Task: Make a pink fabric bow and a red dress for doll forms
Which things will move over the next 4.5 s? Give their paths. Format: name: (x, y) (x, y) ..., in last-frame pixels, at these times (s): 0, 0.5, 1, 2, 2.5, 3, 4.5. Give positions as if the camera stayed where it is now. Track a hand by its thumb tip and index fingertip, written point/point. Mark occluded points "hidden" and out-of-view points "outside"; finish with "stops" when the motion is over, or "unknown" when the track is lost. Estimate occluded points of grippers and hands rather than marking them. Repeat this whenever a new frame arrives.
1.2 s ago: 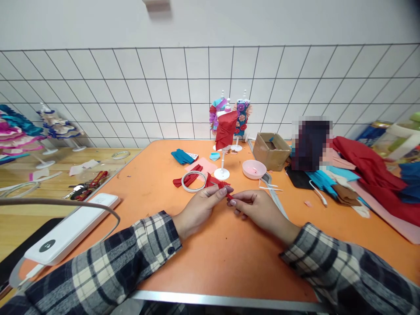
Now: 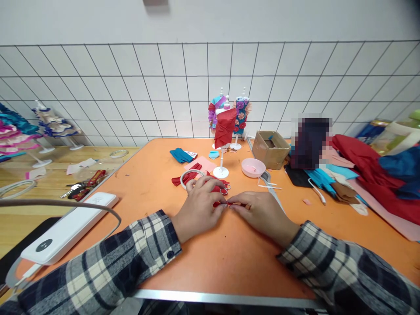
small red fabric strip: (230, 204) (230, 205) (222, 202) (230, 199) (234, 201) (234, 203) (233, 200)
thin white tape strip: (268, 186) (268, 186) (268, 187) (236, 213) stops
right hand: (233, 204)/(227, 204) (234, 206)/(229, 208) (282, 186)/(279, 186) (228, 207)/(236, 201) (231, 207)/(234, 201) (231, 205)/(236, 195) (229, 204)/(235, 202)

